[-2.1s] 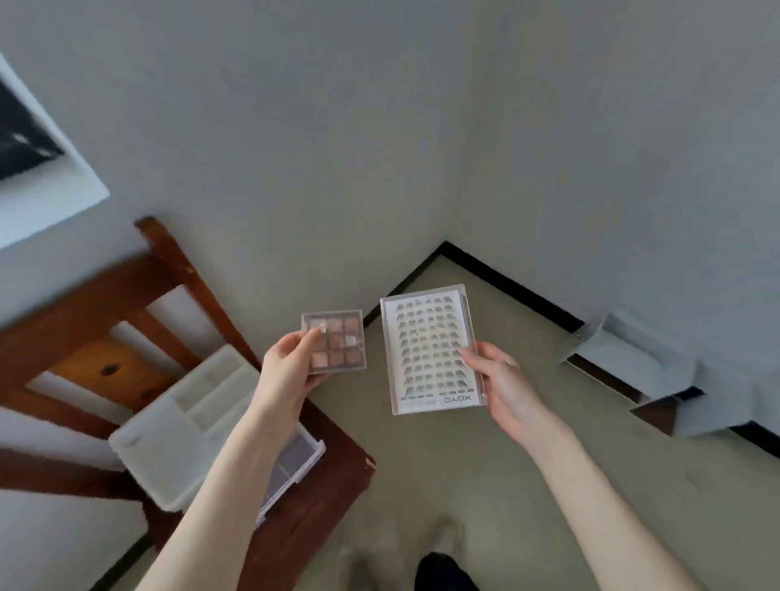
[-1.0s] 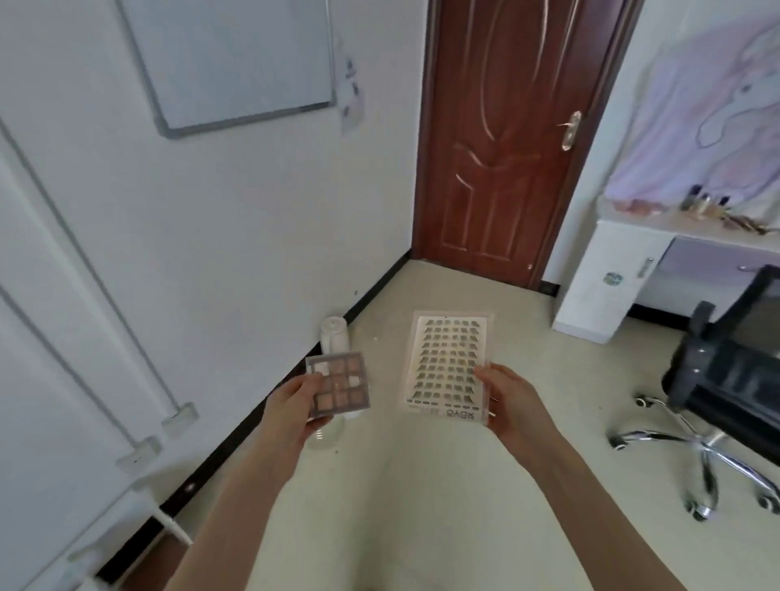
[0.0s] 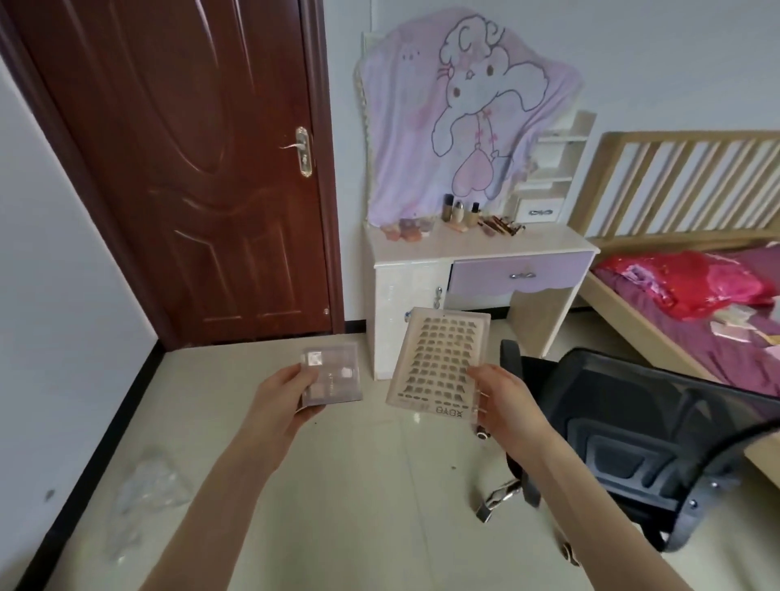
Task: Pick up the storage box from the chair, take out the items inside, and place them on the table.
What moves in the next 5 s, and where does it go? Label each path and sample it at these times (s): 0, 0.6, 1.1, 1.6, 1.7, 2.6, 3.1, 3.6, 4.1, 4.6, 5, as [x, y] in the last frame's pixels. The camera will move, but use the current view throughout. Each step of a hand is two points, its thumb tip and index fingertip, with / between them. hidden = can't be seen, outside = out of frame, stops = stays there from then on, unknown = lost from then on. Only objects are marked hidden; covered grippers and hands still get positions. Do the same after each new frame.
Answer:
nine-pan brown eyeshadow palette: [330, 374] [376, 241] [397, 230] [405, 244] [404, 245] [406, 243] [406, 243] [406, 243] [406, 243] [406, 243] hidden
clear false eyelash case: [439, 362] [427, 248] [437, 232] [455, 233] [454, 234] [522, 231] [544, 227] [544, 228] [544, 228] hidden hidden
left hand: [316, 371]/[325, 368] [370, 237]/[373, 236] [393, 230]/[393, 228] [405, 242]/[402, 245] [403, 243]/[399, 247] [471, 239]/[469, 233] [489, 252]/[481, 238] [488, 248]/[483, 241] [437, 212]/[422, 213] [355, 235]/[322, 254] [314, 294]/[288, 321]
right hand: [465, 372]/[457, 369] [441, 247]/[435, 246] [447, 233]/[445, 231] [461, 234]/[459, 234] [459, 235]/[458, 234] [527, 233]/[524, 233] [547, 230]/[545, 228] [540, 228]/[545, 232] [450, 206]/[447, 198] [350, 233]/[332, 225] [288, 281]/[258, 279]

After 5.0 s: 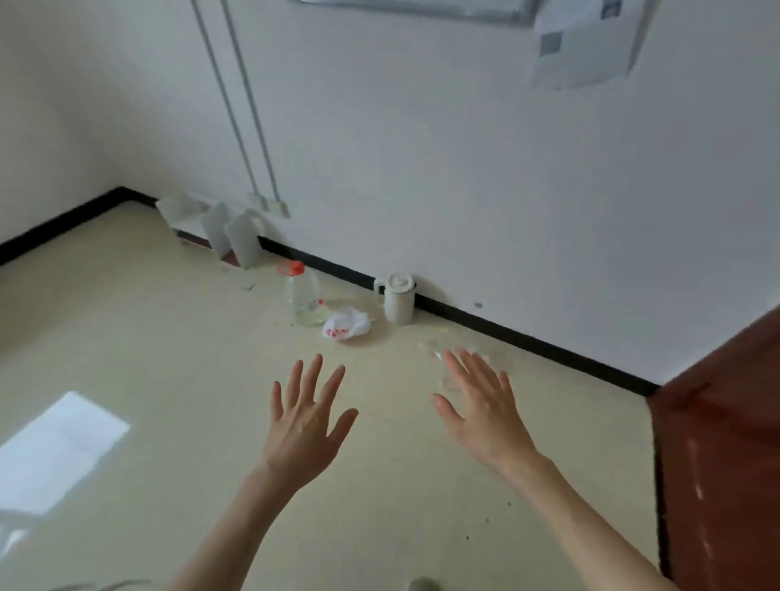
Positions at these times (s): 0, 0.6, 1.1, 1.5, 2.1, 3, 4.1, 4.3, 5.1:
left hand: [355, 404]/[338, 360] [115, 354]/[80, 338] outside outside outside outside outside outside outside
right hand: [434, 390]/[445, 345] [158, 300]/[150, 268] outside outside outside outside outside outside outside

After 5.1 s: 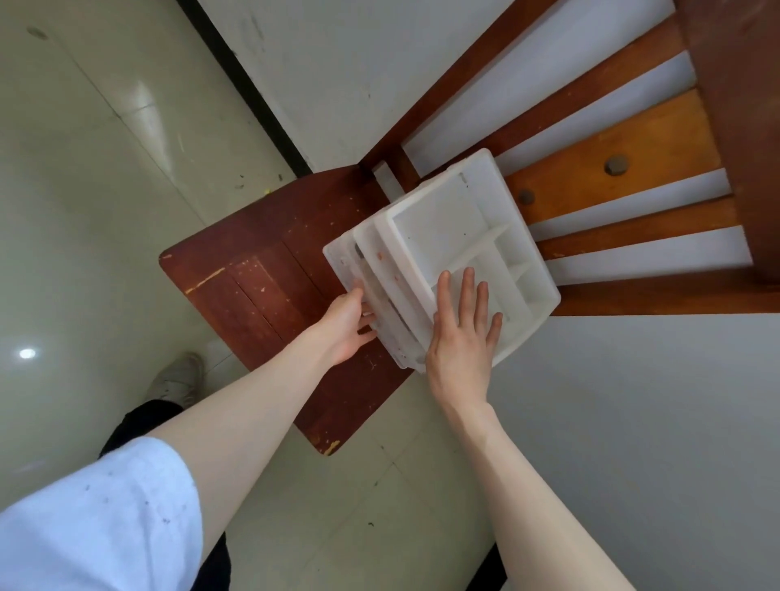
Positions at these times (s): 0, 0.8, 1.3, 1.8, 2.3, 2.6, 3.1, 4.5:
clear plastic organizer drawer: [369, 307] [347, 328] stops
white translucent makeup palette: hidden [331, 310] [331, 310] [326, 325] [293, 316] [294, 320] [294, 321] [257, 301]
peach contour palette: hidden [358, 278] [358, 278] [358, 278] [351, 276] [345, 305] [353, 320] [301, 316]
left hand: [363, 278]/[377, 289] [313, 320]/[315, 326] [313, 333]/[317, 327] [316, 308]/[310, 305] [278, 302]/[277, 296] [281, 306]/[281, 301] [279, 309]/[283, 305] [284, 311]/[267, 294]
right hand: [446, 330]/[453, 268] [409, 336]/[415, 303] [348, 323]/[342, 329] [344, 341]/[332, 346] [335, 297]/[351, 279] [340, 324]/[353, 303] [359, 326]/[375, 309] [361, 338]/[354, 344]

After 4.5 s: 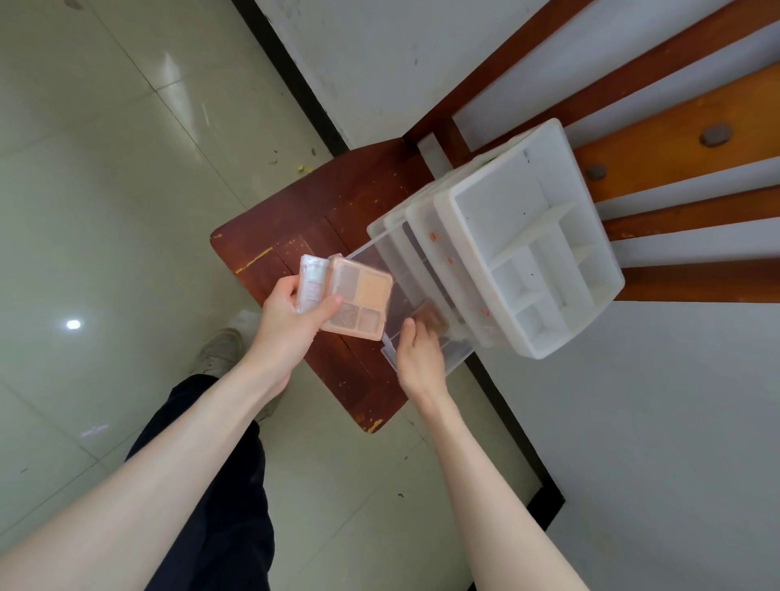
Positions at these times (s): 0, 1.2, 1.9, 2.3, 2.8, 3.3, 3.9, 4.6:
clear plastic organizer drawer: [408, 311] [432, 334] [436, 295] [438, 277] [420, 275] [428, 271] hidden hidden
white translucent makeup palette: [313, 283] [340, 271] [387, 262] [339, 272] [310, 271] [183, 319] hidden hidden
peach contour palette: [357, 299] [385, 263] [387, 223] [346, 217] [313, 215] [239, 272] hidden hidden
small square mauve compact: [429, 322] [463, 388] [487, 374] [469, 350] [466, 326] [437, 329] hidden hidden
left hand: [340, 293]/[323, 275] [366, 268]/[374, 266] [378, 231]/[385, 230] [323, 224]/[335, 220] [292, 223]/[305, 219] [198, 278]/[222, 266] unknown
right hand: [411, 320]/[402, 326] [452, 391]/[445, 372] [475, 379]/[456, 357] [472, 362]/[448, 351] [466, 336]/[444, 306] [445, 338]/[418, 324] unknown

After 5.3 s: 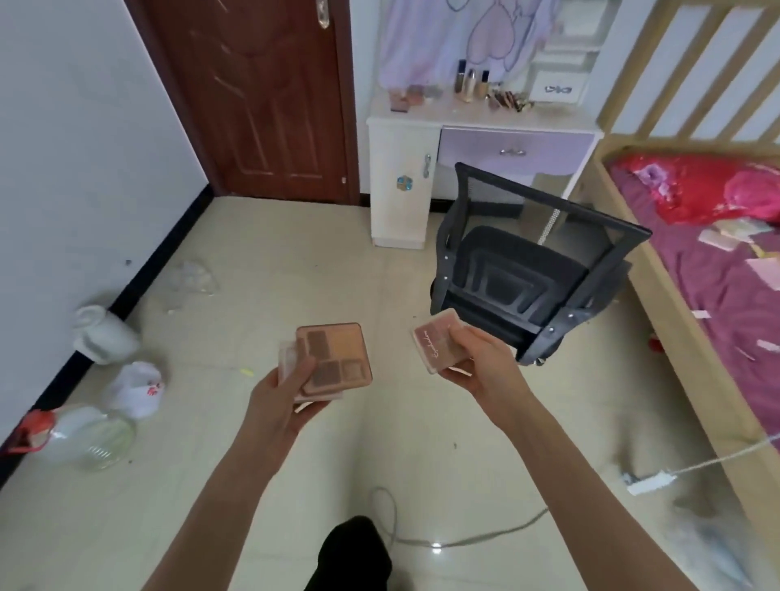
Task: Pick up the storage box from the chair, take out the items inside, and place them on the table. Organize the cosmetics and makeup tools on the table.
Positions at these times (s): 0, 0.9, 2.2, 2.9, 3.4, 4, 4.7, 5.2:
white translucent makeup palette: [291, 369] [321, 134] [402, 98] [410, 110] stops
peach contour palette: [334, 357] [342, 128] [415, 99] [428, 109] stops
small square mauve compact: [441, 340] [382, 108] [436, 92] [444, 104] stops
left hand: [311, 359]/[319, 355] [332, 121]/[335, 125] [412, 89]/[409, 93] [419, 101]/[410, 104] [410, 105]/[397, 101] [452, 108]/[446, 107] [463, 118]/[460, 116] [467, 120]/[467, 112]
right hand: [450, 329]/[438, 330] [386, 104]/[385, 104] [439, 90]/[439, 92] [449, 105]/[447, 99] [452, 111]/[451, 106] [465, 116]/[463, 110] [476, 120]/[475, 114] [479, 119]/[478, 112]

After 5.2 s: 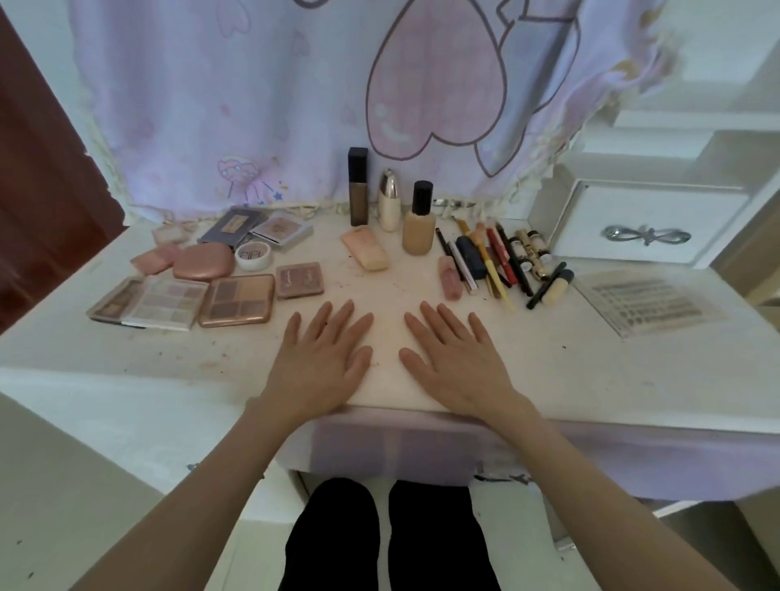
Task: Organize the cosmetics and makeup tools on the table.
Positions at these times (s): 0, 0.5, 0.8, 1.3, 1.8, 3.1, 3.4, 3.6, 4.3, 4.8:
clear false eyelash case: [643, 302] [656, 296] [650, 315] [643, 331] [632, 343] [588, 294] [562, 270] [558, 278] [553, 245] [606, 29]
left hand: [364, 347]/[368, 309] [424, 321]/[423, 286] [421, 321]/[422, 288] [417, 328]/[417, 297] [415, 328]/[414, 297] [551, 293]/[556, 253] [589, 324]/[506, 243] [600, 337]/[521, 245] [559, 264]/[579, 247] [592, 43]/[598, 49]
right hand: [403, 346]/[405, 307] [575, 301]/[602, 280] [576, 322]/[597, 309] [600, 346]/[643, 320] [626, 369]/[633, 362] [639, 319]/[624, 291] [617, 285]/[578, 280] [598, 294]/[557, 282] [562, 262]/[532, 242] [576, 32]/[547, 54]

